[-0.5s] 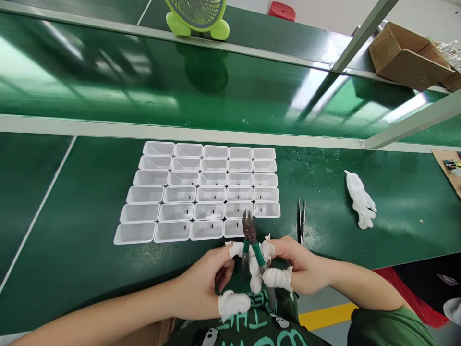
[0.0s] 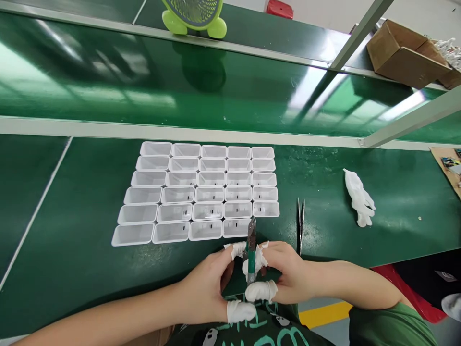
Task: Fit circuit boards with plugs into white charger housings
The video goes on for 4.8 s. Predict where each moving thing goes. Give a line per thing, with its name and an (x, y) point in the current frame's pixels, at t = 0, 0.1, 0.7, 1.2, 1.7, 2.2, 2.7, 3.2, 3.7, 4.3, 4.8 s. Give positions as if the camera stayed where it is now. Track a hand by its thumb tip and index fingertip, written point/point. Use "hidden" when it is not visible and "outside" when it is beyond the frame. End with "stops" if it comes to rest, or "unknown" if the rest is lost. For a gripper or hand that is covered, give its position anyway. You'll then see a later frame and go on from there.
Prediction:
green-handled side cutters: (251, 251) (251, 251) (252, 258) (259, 267) (253, 245) (263, 244) (254, 238) (255, 240) (252, 252) (259, 270) (268, 265)
left hand: (253, 312)/(254, 257) (252, 310)/(253, 256) (252, 298)/(248, 273) (249, 312)/(231, 294) (246, 279)/(239, 284) (241, 265)/(246, 274) (242, 266)/(248, 275) (244, 288)/(254, 254) (254, 318)/(253, 263) (248, 327)/(238, 297) (250, 312)/(238, 284)
right hand: (251, 301)/(262, 282) (253, 296)/(263, 275) (243, 303)/(245, 260) (255, 275)/(261, 271) (256, 274)/(262, 259) (258, 297)/(251, 286) (259, 284)/(262, 276) (263, 291)/(261, 283) (252, 302)/(263, 265) (254, 308)/(260, 279) (266, 260)/(266, 272)

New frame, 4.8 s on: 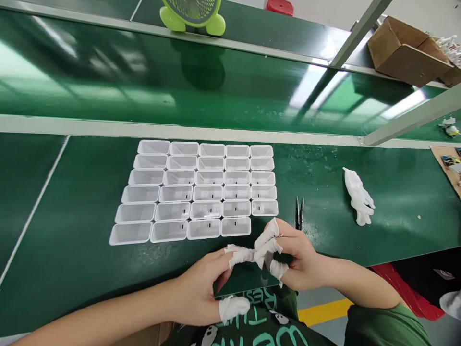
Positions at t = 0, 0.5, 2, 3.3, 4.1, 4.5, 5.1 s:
green-handled side cutters: (267, 263) (257, 257) (248, 228) (246, 253) (249, 231) (249, 234) (249, 248)
left hand: (248, 310)/(237, 282) (251, 302)/(228, 289) (240, 277)/(248, 257) (243, 338)/(234, 301) (242, 266)/(247, 278) (238, 266)/(238, 285) (254, 329)/(254, 260)
right hand: (264, 258)/(264, 270) (259, 255)/(259, 263) (267, 279)/(265, 280) (251, 276)/(256, 275) (252, 267)/(254, 256) (255, 263)/(261, 259) (249, 299)/(253, 275)

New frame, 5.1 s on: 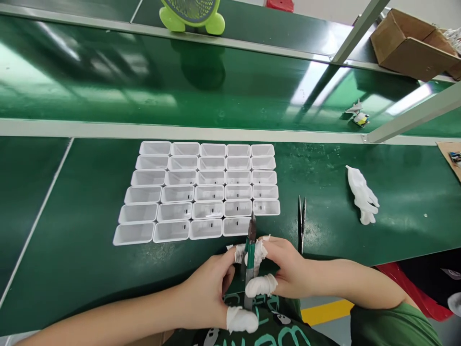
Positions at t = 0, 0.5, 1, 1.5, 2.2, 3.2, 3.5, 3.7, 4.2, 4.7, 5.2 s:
green-handled side cutters: (251, 248) (243, 245) (255, 251) (253, 251) (250, 265) (250, 256) (262, 253) (265, 245) (243, 234) (257, 233) (252, 258)
left hand: (257, 329)/(256, 260) (250, 305)/(251, 261) (249, 291)/(242, 280) (251, 275)/(244, 286) (256, 316)/(256, 249) (255, 307)/(258, 256) (252, 266)/(251, 253) (252, 270)/(245, 262) (246, 271)/(252, 250) (244, 267)/(248, 251) (263, 292)/(255, 246)
right hand: (251, 300)/(255, 276) (254, 267)/(258, 258) (252, 264)/(256, 257) (251, 272)/(260, 267) (253, 299)/(253, 288) (247, 318)/(257, 270) (249, 280)/(269, 261) (252, 291)/(264, 264) (254, 293)/(255, 260) (271, 286)/(257, 261) (242, 344)/(248, 281)

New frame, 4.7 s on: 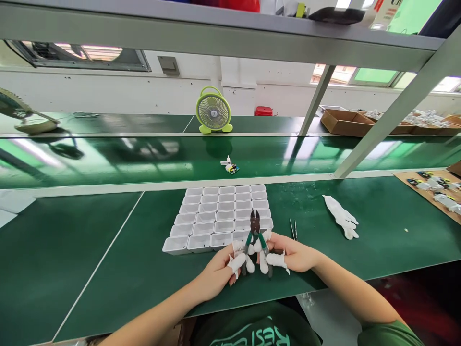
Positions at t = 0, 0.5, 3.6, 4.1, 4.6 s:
green-handled side cutters: (255, 234) (253, 251) hidden hidden (298, 199)
left hand: (248, 255)/(252, 258) (264, 286)/(256, 252) unknown
right hand: (264, 258)/(257, 255) (248, 298)/(251, 264) unknown

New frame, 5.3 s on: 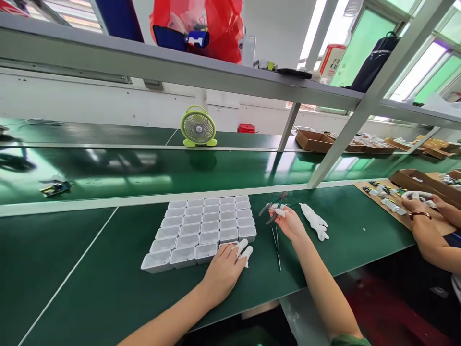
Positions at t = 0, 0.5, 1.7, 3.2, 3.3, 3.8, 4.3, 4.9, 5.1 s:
left hand: (239, 257)/(244, 260) (237, 259)/(241, 262) (233, 269)/(238, 264) (233, 252)/(231, 251) (233, 251)/(229, 249) (231, 259)/(227, 247) stops
right hand: (273, 207)/(274, 206) (271, 211)/(270, 210) stops

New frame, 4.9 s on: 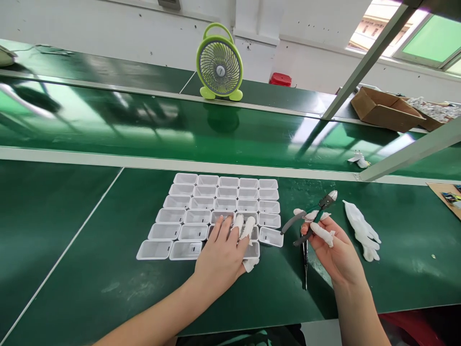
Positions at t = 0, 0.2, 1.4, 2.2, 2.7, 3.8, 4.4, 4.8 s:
green-handled side cutters: (318, 213) (321, 213) (337, 213) (326, 209) stops
white charger housing: (271, 236) (271, 236) (271, 236) (271, 236) (276, 267) (282, 279) (281, 272) (282, 303)
circuit board with white plug: (359, 161) (359, 161) (359, 161) (359, 161) (309, 155) hidden hidden (374, 283)
left hand: (242, 257)/(245, 239) (245, 256)/(244, 239) (245, 254)/(243, 240) (268, 275)/(269, 274) (270, 286)/(268, 290) (272, 293)/(288, 276) (271, 287)/(282, 280) (270, 306)/(283, 268)
right hand: (315, 219)/(310, 217) (315, 221)/(310, 216) (320, 220)/(314, 213) (316, 205)/(317, 207) (297, 160)/(300, 155) unknown

